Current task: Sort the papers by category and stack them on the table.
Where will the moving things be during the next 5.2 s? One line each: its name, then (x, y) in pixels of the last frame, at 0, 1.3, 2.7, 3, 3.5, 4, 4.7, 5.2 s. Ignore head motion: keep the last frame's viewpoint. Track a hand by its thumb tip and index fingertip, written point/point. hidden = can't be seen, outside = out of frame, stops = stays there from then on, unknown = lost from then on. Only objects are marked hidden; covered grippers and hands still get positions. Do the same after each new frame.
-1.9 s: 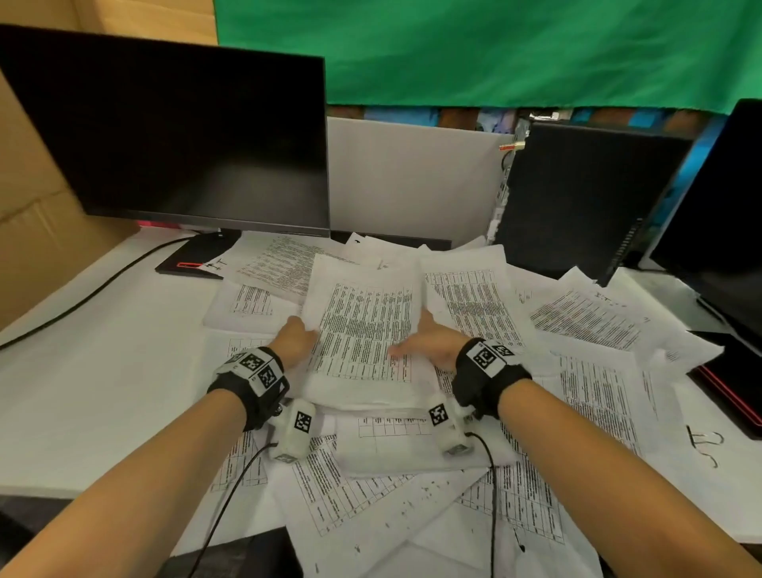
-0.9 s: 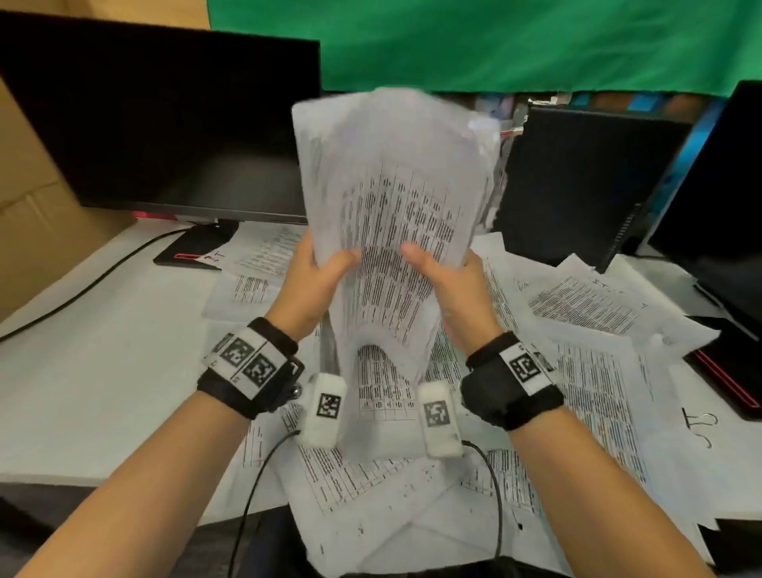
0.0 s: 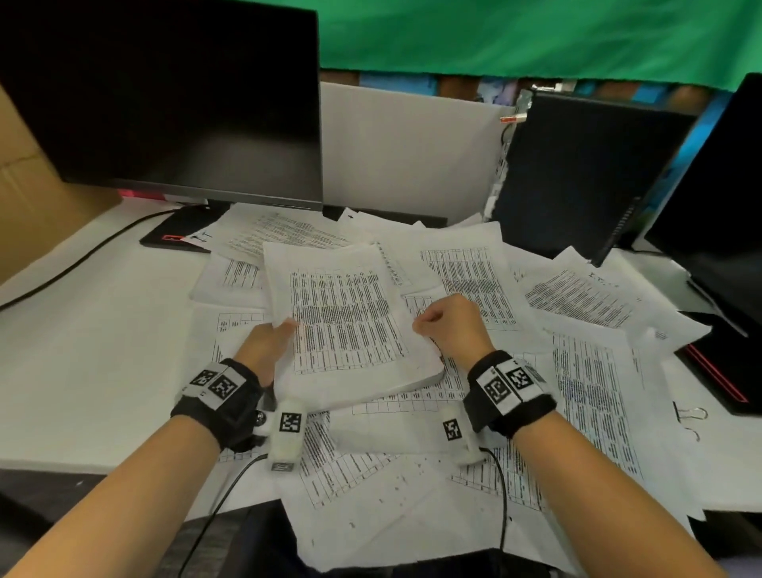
thick stack of printed papers: (343, 322) (344, 318) (383, 232) (389, 244) (359, 296) (356, 317) (391, 353) (391, 353)
printed sheet with table: (470, 284) (442, 142) hidden hidden hidden hidden hidden hidden
bunch of printed sheets: (226, 340) (226, 340) (226, 340) (226, 340) (226, 340) (240, 400) (285, 207) (304, 215)
left hand: (294, 316)/(292, 334) (287, 313)/(286, 336) (333, 249)/(329, 218) (356, 279)/(350, 246) (254, 298)/(238, 285) (258, 373)/(259, 366) (198, 88)/(190, 85) (219, 131)/(224, 146)
right hand: (416, 323)/(417, 325) (501, 206)/(500, 224) (415, 249)/(416, 237) (405, 278)/(422, 255) (396, 308)/(409, 302) (403, 326)/(403, 321) (391, 298)/(405, 270) (382, 299)/(378, 305)

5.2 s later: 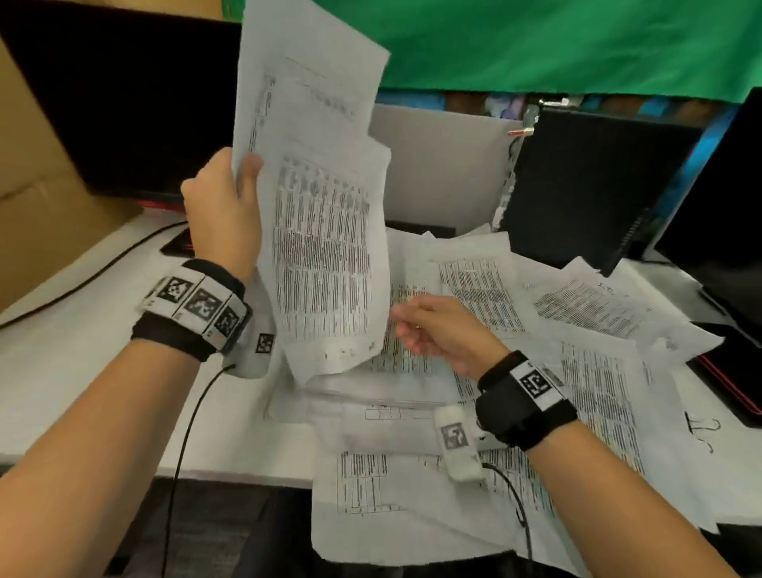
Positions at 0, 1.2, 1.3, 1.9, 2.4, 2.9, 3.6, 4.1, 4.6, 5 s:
thick stack of printed papers: (399, 364) (370, 323) (377, 324) (385, 383) (383, 331) (379, 326) (381, 325) (378, 331) (388, 385) (388, 385)
bunch of printed sheets: (321, 226) (264, 166) (253, 142) (386, 301) hidden hidden hidden hidden hidden hidden
loose bunch of printed sheets marked IT: (274, 253) (274, 253) (274, 253) (274, 253) (274, 253) (274, 253) (293, 245) (237, 162) (324, 168) (298, 230)
left hand: (243, 148)/(246, 161) (189, 154)/(193, 142) (162, 119)/(154, 90) (336, 285)/(341, 272) (338, 330)/(315, 303) (245, 293)/(216, 282) (290, 264)/(274, 269) (223, 140)/(221, 146) (215, 153)/(213, 126) (212, 254)/(212, 250)
right hand: (393, 306)/(389, 313) (422, 326)/(420, 324) (430, 335)/(430, 333) (443, 322)/(440, 335) (422, 320)/(448, 321) (420, 324)/(428, 329) (420, 326)/(431, 327) (423, 329)/(436, 323) (412, 245)/(408, 227) (404, 273)/(404, 276)

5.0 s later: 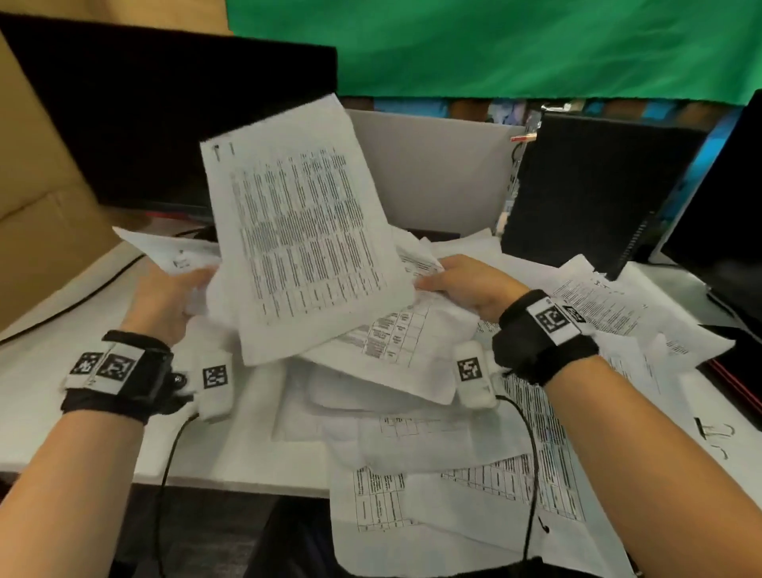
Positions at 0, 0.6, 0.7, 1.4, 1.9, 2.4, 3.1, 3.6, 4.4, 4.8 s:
thick stack of printed papers: (363, 391) (363, 391) (363, 391) (363, 391) (363, 391) (363, 391) (363, 391) (363, 391) (396, 332) (418, 212)
loose bunch of printed sheets marked IT: (310, 244) (294, 303) (305, 309) (350, 241) (374, 295) (358, 239) (431, 168) (440, 180) (399, 325) hidden
left hand: (220, 263)/(219, 260) (252, 318)/(261, 312) (247, 311)/(264, 296) (251, 151)/(251, 165) (284, 237)/(273, 242) (314, 246)/(313, 217) (377, 90)/(346, 74) (383, 168)/(374, 155) (342, 339)/(326, 334) (351, 252)/(337, 233)
right hand: (410, 280)/(410, 283) (396, 267)/(375, 290) (370, 274)/(370, 289) (454, 287)/(449, 285) (454, 303)/(430, 304) (461, 249)/(430, 254) (482, 109)/(484, 98) (450, 195)/(462, 183) (418, 351)/(446, 341) (440, 273)/(463, 243)

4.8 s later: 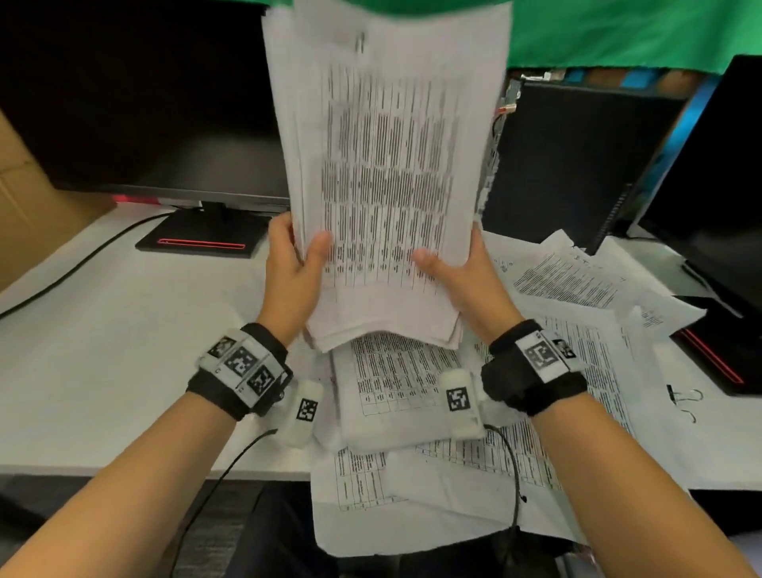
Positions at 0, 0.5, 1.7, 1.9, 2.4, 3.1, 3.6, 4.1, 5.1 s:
thick stack of printed papers: (387, 185) (367, 233) (156, 312) stops
thin stack of printed papers: (393, 393) (393, 393) (372, 313) (375, 294) (391, 301) (387, 310) (378, 329) (391, 319) (402, 350)
printed sheet with table: (458, 259) (458, 259) (458, 259) (458, 259) (481, 251) (500, 241) hidden hidden hidden
printed sheet with table: (488, 453) (488, 453) (488, 453) (488, 453) (488, 453) (488, 453) (488, 453) (497, 359) hidden
left hand: (323, 230)/(307, 211) (337, 290)/(338, 278) (273, 278)/(257, 276) (343, 304)/(354, 288) (340, 324)/(345, 318) (333, 303)/(336, 305) (318, 272)/(346, 292) (337, 307)/(341, 294) (362, 320)/(353, 298)
right hand: (416, 250)/(440, 219) (396, 293)/(406, 280) (428, 295)/(421, 293) (444, 270)/(443, 272) (519, 307)/(521, 308) (551, 278)/(547, 272) (427, 334)/(423, 340) (530, 328)/(533, 322) (413, 319)/(446, 320)

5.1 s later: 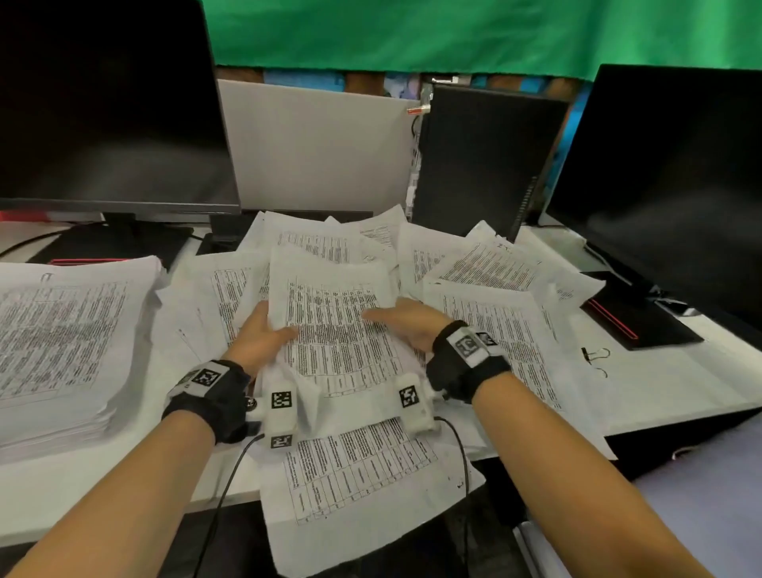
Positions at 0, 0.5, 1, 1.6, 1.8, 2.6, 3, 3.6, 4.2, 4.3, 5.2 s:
thin stack of printed papers: (337, 340) (344, 308) (350, 351) (349, 324) (344, 310) (319, 314) (328, 329) (336, 312) (317, 297) (332, 340) (322, 311)
printed sheet with table: (506, 346) (474, 358) (425, 214) hidden hidden hidden hidden hidden hidden hidden hidden
few printed sheets: (488, 266) (488, 266) (486, 271) (484, 276) (480, 278) (407, 247) (365, 230) (397, 191) (348, 216) (335, 242) hidden
left hand: (300, 323)/(288, 302) (281, 305)/(291, 308) (286, 317)/(293, 323) (298, 328)/(295, 315) (285, 318)/(292, 314) (269, 315)/(275, 303) (294, 312)/(285, 307) (282, 323)/(254, 316) (278, 334)/(275, 332) (283, 349)/(285, 351) (277, 311)/(263, 306)
right hand: (352, 315)/(386, 314) (507, 348)/(525, 338) (478, 214)/(469, 209) (497, 303)/(548, 317) (472, 299)/(489, 312) unknown

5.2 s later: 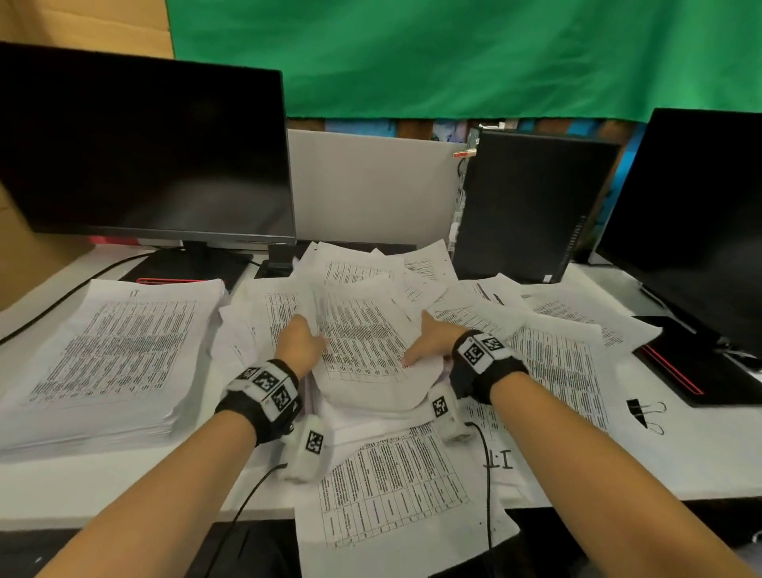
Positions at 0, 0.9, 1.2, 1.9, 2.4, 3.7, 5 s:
thin stack of printed papers: (363, 340) (385, 244) (370, 268) (352, 342) (349, 349) (364, 271) (354, 292)
printed sheet with table: (470, 312) hidden hidden (471, 187) (407, 263) hidden hidden
left hand: (322, 337)/(310, 331) (349, 191)/(355, 172) (336, 279)/(335, 273) (297, 344)/(296, 358) (293, 345)/(296, 366) (337, 317)/(337, 296) (279, 290)/(281, 278)
right hand: (406, 362)/(425, 316) (415, 200)/(421, 186) (409, 282)/(408, 274) (527, 224)/(526, 230) (423, 319)/(421, 318) (376, 335)/(379, 319) (424, 364)/(423, 373)

